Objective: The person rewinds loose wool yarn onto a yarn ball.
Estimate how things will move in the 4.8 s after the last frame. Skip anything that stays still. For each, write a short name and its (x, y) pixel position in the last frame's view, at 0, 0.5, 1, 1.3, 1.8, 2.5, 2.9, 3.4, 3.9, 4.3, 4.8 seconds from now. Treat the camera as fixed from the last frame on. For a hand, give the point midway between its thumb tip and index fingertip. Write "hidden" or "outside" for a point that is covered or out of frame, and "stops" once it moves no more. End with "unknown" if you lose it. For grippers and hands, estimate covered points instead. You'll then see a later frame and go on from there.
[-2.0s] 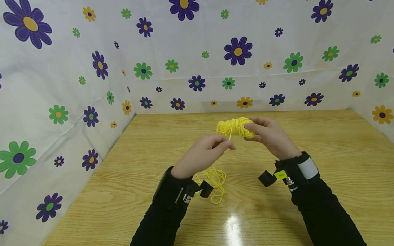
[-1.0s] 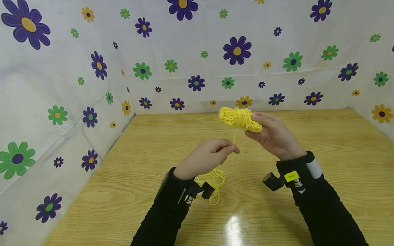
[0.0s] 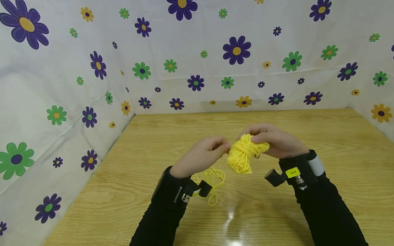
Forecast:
yellow yarn ball: (246, 153) (244, 160) (240, 159) (236, 153) (236, 140) (239, 122) (245, 115) (252, 130) (254, 155) (247, 160) (238, 151)
left hand: (221, 148) (221, 148) (219, 145) (220, 144) (221, 143) (229, 149) (231, 152) (229, 151) (225, 150) (222, 148) (222, 146)
right hand: (235, 140) (233, 147) (231, 147) (229, 142) (229, 133) (237, 118) (244, 112) (244, 120) (242, 140) (235, 146) (230, 140)

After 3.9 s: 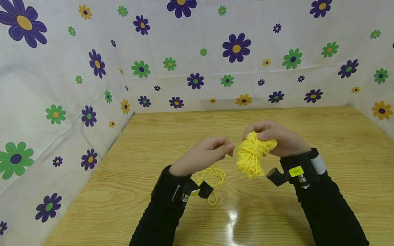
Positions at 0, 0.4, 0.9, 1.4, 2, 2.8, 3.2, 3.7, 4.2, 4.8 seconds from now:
yellow yarn ball: (254, 153) (247, 159) (238, 150) (238, 132) (235, 123) (243, 110) (247, 115) (255, 127) (255, 152) (244, 158)
left hand: (224, 148) (222, 147) (221, 145) (222, 143) (227, 147) (229, 151) (226, 148) (221, 145) (213, 136) (207, 131)
right hand: (241, 138) (235, 145) (229, 138) (230, 125) (234, 117) (244, 109) (245, 110) (248, 117) (243, 137) (232, 146)

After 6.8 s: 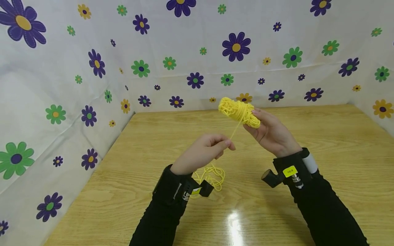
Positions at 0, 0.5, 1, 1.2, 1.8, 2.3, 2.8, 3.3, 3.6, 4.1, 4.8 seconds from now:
yellow yarn ball: (239, 112) (248, 127) (248, 147) (243, 155) (234, 153) (234, 132) (231, 122) (237, 114) (240, 116) (245, 137) (241, 153)
left hand: (224, 144) (222, 145) (217, 141) (216, 140) (216, 139) (217, 138) (222, 141) (223, 144) (222, 145) (218, 143) (215, 139)
right hand: (239, 111) (243, 117) (239, 133) (233, 140) (227, 141) (228, 126) (233, 119) (239, 112) (241, 113) (239, 125) (232, 138)

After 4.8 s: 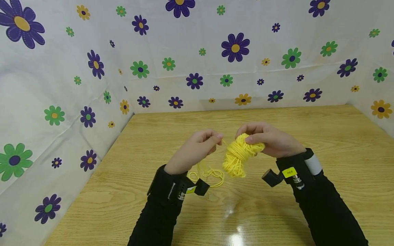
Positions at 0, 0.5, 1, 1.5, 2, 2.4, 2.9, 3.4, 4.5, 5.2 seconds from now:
yellow yarn ball: (240, 154) (235, 155) (232, 149) (231, 140) (234, 128) (236, 119) (240, 113) (247, 121) (241, 152) (235, 144)
left hand: (214, 139) (211, 134) (210, 133) (211, 133) (216, 137) (221, 141) (224, 148) (223, 149) (215, 141) (215, 140)
right hand: (231, 139) (228, 144) (227, 140) (229, 133) (233, 124) (237, 117) (241, 112) (244, 114) (233, 139) (231, 133)

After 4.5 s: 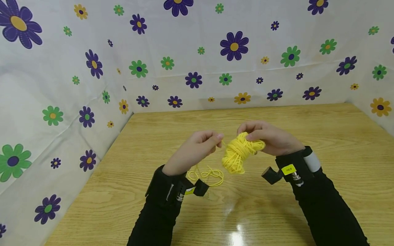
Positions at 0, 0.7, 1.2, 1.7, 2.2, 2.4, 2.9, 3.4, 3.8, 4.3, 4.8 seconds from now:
yellow yarn ball: (240, 151) (234, 143) (236, 132) (231, 123) (235, 116) (237, 117) (247, 127) (248, 144) (244, 151) (241, 156) (238, 153)
left hand: (214, 140) (214, 139) (218, 141) (225, 145) (230, 150) (231, 152) (227, 150) (222, 146) (219, 144) stops
right hand: (232, 138) (230, 132) (231, 125) (232, 119) (236, 113) (237, 113) (241, 117) (238, 131) (234, 137) (232, 141) (229, 139)

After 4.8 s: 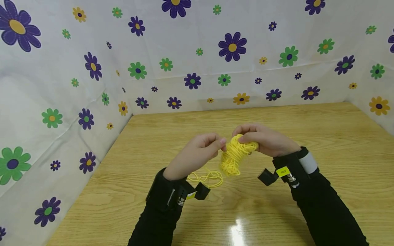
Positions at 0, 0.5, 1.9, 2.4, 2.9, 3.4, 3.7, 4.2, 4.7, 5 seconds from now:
yellow yarn ball: (236, 153) (235, 139) (230, 123) (240, 132) (244, 146) (242, 151) (240, 147) (236, 143) (234, 135) (229, 129)
left hand: (217, 144) (218, 144) (226, 150) (223, 148) (218, 145) (216, 143) (216, 143) (216, 144) (218, 144) (221, 145)
right hand: (227, 140) (228, 130) (231, 118) (236, 121) (236, 132) (233, 136) (232, 134) (230, 131) (227, 127) (228, 122)

